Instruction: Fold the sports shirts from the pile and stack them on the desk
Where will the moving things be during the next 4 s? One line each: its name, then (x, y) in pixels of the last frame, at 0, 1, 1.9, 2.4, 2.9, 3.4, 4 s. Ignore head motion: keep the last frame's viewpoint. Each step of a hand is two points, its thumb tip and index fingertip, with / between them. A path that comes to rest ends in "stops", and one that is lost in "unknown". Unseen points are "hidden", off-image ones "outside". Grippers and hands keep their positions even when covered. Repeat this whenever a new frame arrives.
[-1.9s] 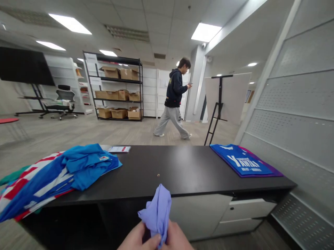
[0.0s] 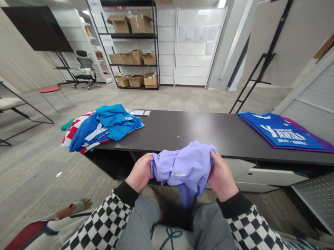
lavender sports shirt: (185, 169) (176, 188) (175, 188) (182, 174) (190, 171) (179, 169) (183, 170)
left hand: (156, 158)/(157, 157) (173, 170)/(174, 171) (178, 186)/(175, 178) (159, 169)/(162, 167) (156, 163)/(151, 166) (148, 151)/(144, 154) (150, 153)/(148, 153)
right hand: (209, 151)/(207, 149) (190, 162)/(189, 162) (185, 166)/(183, 173) (210, 151)/(209, 153) (222, 147)/(222, 151) (217, 148)/(217, 152) (224, 148)/(223, 151)

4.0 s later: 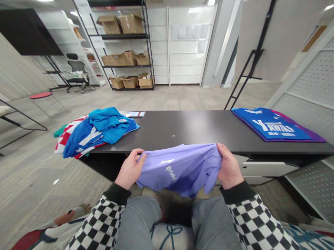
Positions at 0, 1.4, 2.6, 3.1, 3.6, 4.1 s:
lavender sports shirt: (178, 168) (185, 142) (188, 142) (187, 143) (188, 141) (191, 142)
left hand: (146, 154)/(144, 154) (184, 134)/(177, 126) unknown
right hand: (216, 145)/(216, 148) (197, 132)/(200, 125) (233, 116)/(233, 119) (228, 117)/(228, 113) (202, 124)/(203, 120) (202, 121)/(206, 118)

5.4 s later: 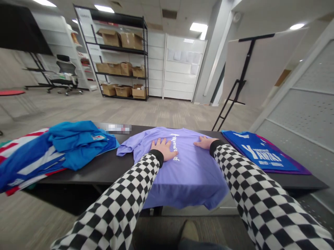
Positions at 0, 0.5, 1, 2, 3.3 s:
left hand: (178, 151)/(170, 141) (174, 150)/(173, 147) (126, 142)/(131, 140) (119, 137)/(124, 130) unknown

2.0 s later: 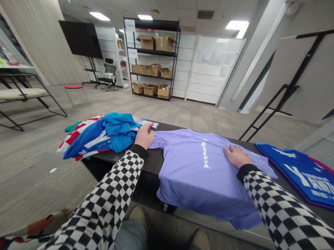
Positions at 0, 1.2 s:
lavender sports shirt: (206, 168) (197, 168)

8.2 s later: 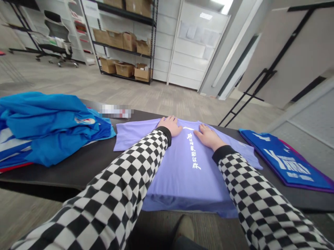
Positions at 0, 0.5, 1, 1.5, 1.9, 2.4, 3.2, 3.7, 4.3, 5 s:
left hand: (182, 126)/(178, 119) (182, 126)/(176, 118) (180, 125)/(176, 119) (182, 125)/(175, 117) (180, 125)/(174, 116) (181, 125)/(174, 117) (219, 137)/(211, 127) (236, 153)/(229, 140) outside (125, 158)/(130, 154)
right hand: (195, 131)/(200, 125) (195, 129)/(198, 126) (193, 126)/(195, 121) (192, 125)/(194, 120) (205, 123)/(205, 118) (220, 139)/(222, 133) (226, 138)/(227, 134) (229, 138)/(230, 135) (229, 140)/(230, 136) (201, 130)/(201, 123)

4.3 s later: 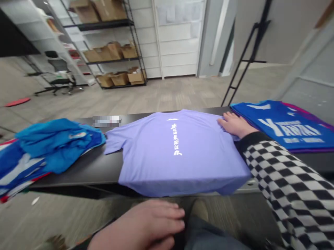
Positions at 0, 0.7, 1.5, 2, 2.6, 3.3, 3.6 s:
lavender sports shirt: (178, 151) (178, 151) (170, 156) (168, 157) stops
left hand: (169, 238)/(187, 227) (112, 158)/(117, 154) (126, 139)/(120, 131) (110, 130)/(112, 131) (118, 131)/(122, 127) (109, 138)/(112, 138) (115, 139)/(117, 137)
right hand: (218, 119)/(222, 114) (185, 117)/(186, 110) (151, 122)/(153, 118) stops

